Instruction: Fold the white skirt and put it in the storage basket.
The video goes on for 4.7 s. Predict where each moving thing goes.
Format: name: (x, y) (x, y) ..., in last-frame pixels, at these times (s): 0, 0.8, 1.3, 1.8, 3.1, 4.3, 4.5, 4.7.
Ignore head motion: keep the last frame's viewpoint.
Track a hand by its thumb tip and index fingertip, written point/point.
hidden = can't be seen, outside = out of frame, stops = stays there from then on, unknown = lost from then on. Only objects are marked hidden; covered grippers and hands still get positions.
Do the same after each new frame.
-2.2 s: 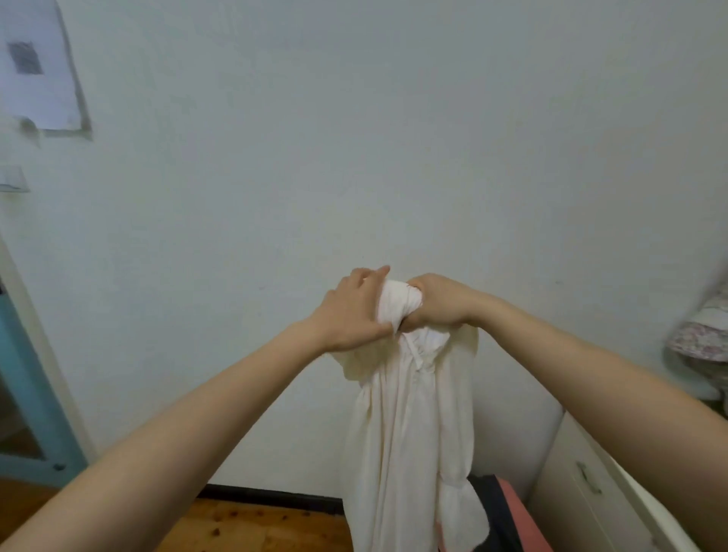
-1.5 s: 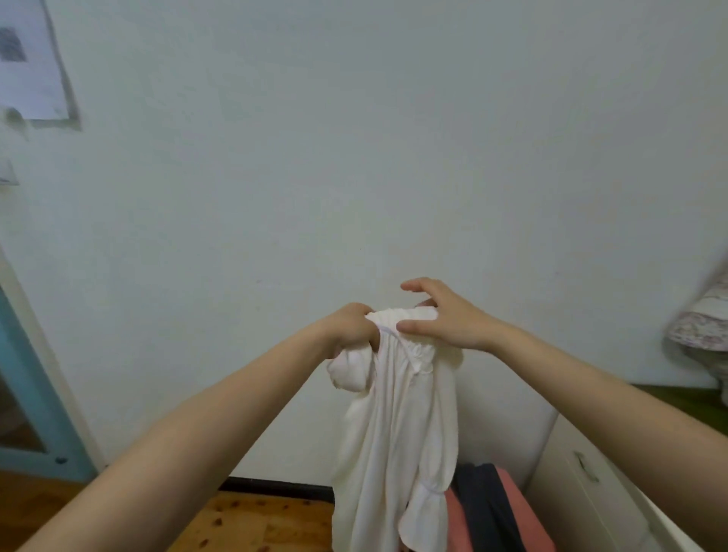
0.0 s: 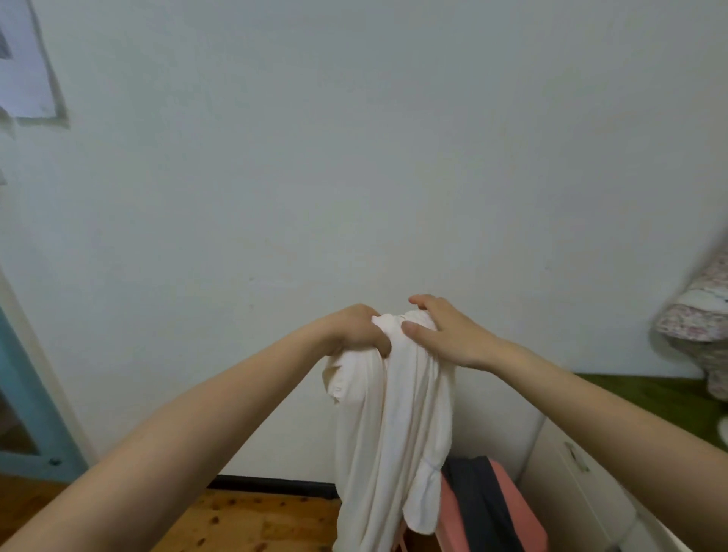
white skirt: (389, 421) (371, 419) (384, 419) (379, 428) (395, 421) (413, 431) (401, 424) (387, 419)
left hand: (385, 354)/(386, 342) (382, 348)/(377, 329) (382, 361)/(399, 297) (380, 360)/(388, 339) (382, 351)/(386, 336) (394, 357)/(407, 315) (406, 351)/(398, 324) (400, 346)/(392, 318)
right hand: (401, 327)/(409, 296) (391, 344)/(384, 321) (399, 340)/(384, 333) (387, 393)/(383, 310) (393, 355)/(389, 304) (412, 349)/(415, 353) (406, 329)/(401, 319) (393, 367)/(387, 312)

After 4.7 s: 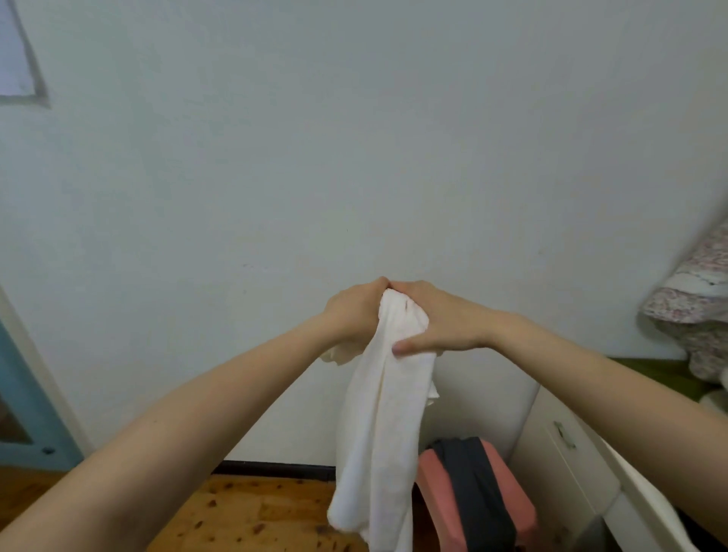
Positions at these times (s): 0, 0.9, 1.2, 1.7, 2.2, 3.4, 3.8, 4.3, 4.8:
white skirt: (384, 398) (404, 384) (407, 367) (385, 381) (393, 364) (379, 368) (406, 350) (403, 344) (394, 340)
left hand: (396, 327)/(388, 301) (382, 346)/(419, 279) (385, 325)/(413, 277) (387, 331)/(392, 309) (407, 305)/(398, 257) (393, 346)/(398, 318) (401, 357)/(411, 284) (389, 338)/(402, 304) (383, 338)/(395, 315)
right hand: (391, 347)/(383, 294) (420, 318)/(417, 314) (412, 311)/(415, 316) (377, 352)/(382, 302) (396, 331)/(403, 304) (381, 353)/(387, 300) (398, 324)/(399, 314) (407, 317)/(413, 328) (381, 360)/(399, 307)

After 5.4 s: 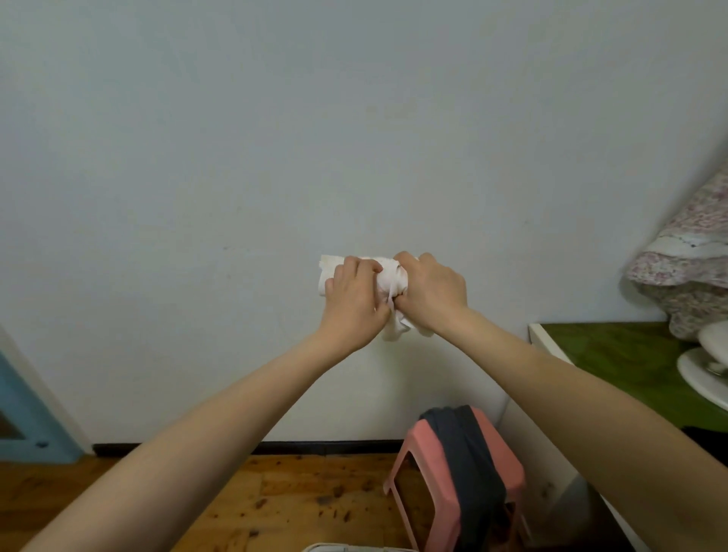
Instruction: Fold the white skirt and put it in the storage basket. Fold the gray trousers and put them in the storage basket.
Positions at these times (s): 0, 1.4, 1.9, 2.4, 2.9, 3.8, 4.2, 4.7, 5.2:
white skirt: (387, 285) (370, 474) outside outside outside outside outside outside hidden
gray trousers: (470, 467) (470, 467) (470, 467) (470, 467) (470, 467) (454, 453) (440, 444) (450, 407) (395, 262)
left hand: (382, 298)/(378, 273) (378, 484)/(372, 485) outside outside outside (450, 458)/(436, 461) (437, 406)/(443, 416) (459, 377)/(461, 395) (383, 228)/(388, 209)
right hand: (399, 290)/(397, 263) (374, 491)/(380, 471) outside outside outside (460, 460)/(463, 457) (458, 453)/(460, 451) (472, 375)/(464, 373) (461, 230)/(475, 217)

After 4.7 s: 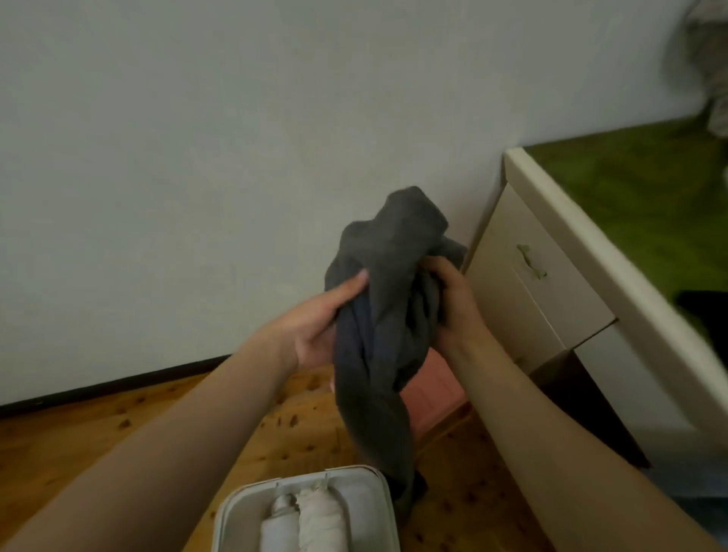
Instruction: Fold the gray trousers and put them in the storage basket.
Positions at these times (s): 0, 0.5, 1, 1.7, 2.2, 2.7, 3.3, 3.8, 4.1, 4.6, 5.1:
gray trousers: (381, 319) outside hidden hidden hidden hidden hidden hidden hidden hidden hidden

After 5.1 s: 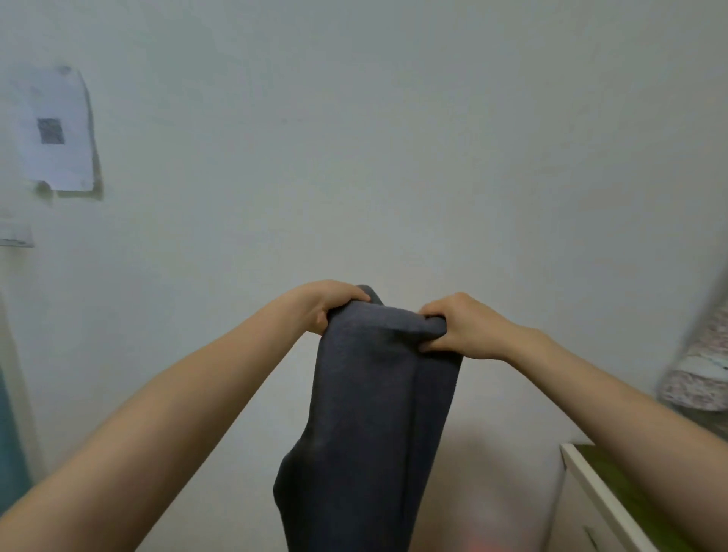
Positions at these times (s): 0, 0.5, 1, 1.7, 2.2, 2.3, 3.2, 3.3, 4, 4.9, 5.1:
gray trousers: (370, 415) (376, 398) (391, 383) (353, 418) (357, 418) (355, 416) (375, 441) (371, 437) (364, 425) (385, 448) (385, 441)
left hand: (370, 302)/(368, 310) (353, 365)/(353, 339) (365, 329)/(376, 336) (348, 312)/(363, 321) (330, 337)/(331, 332) (326, 339)/(333, 332) (370, 403)/(373, 382) (377, 386)/(379, 372) (396, 333)/(369, 309) (366, 397)/(383, 378) (363, 392)/(390, 387)
right hand: (419, 345)/(419, 334) (398, 315)/(388, 320) (433, 323)/(433, 320) (380, 375)/(381, 292) (409, 306)/(432, 279) (399, 338)/(408, 286) (405, 360)/(400, 333) (380, 399)/(379, 321) (391, 377)/(384, 355) (392, 434)/(389, 345) (404, 417)/(397, 337)

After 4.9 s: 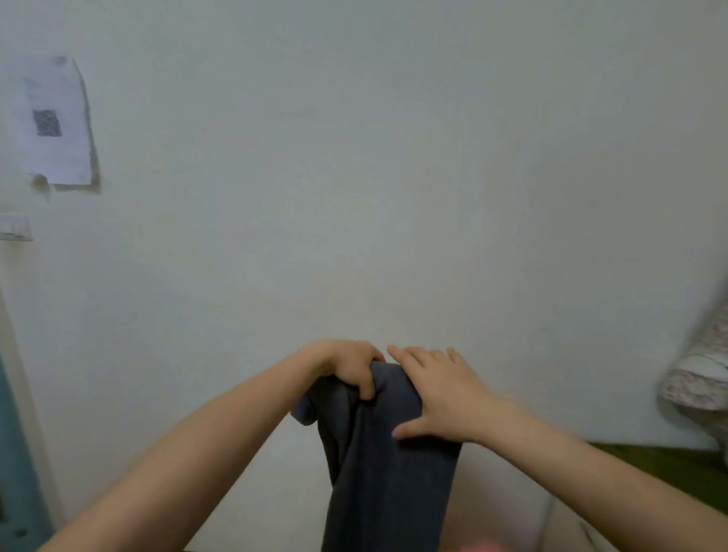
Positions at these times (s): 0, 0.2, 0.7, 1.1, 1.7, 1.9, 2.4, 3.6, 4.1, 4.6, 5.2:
gray trousers: (384, 450) (384, 443) (415, 427) (380, 437) (412, 438) (405, 428) (372, 437) (391, 427) (381, 429) (386, 446) (361, 442)
left hand: (366, 398)/(383, 379) (362, 393)/(390, 387) (380, 429)/(393, 346) (363, 375)/(372, 364) (404, 431)/(398, 349) (375, 424)/(391, 343) (377, 374)/(381, 361) (368, 404)/(406, 336) (381, 388)/(398, 343) (396, 429)/(412, 343) (365, 415)/(377, 376)
right hand: (391, 436)/(389, 346) (404, 418)/(398, 338) (402, 376)/(404, 371) (385, 386)/(400, 362) (402, 394)/(410, 369) (401, 372)/(400, 366) (401, 418)/(402, 358) (421, 394)/(414, 369) (408, 427)/(401, 335) (427, 405)/(417, 379) (390, 457)/(392, 364)

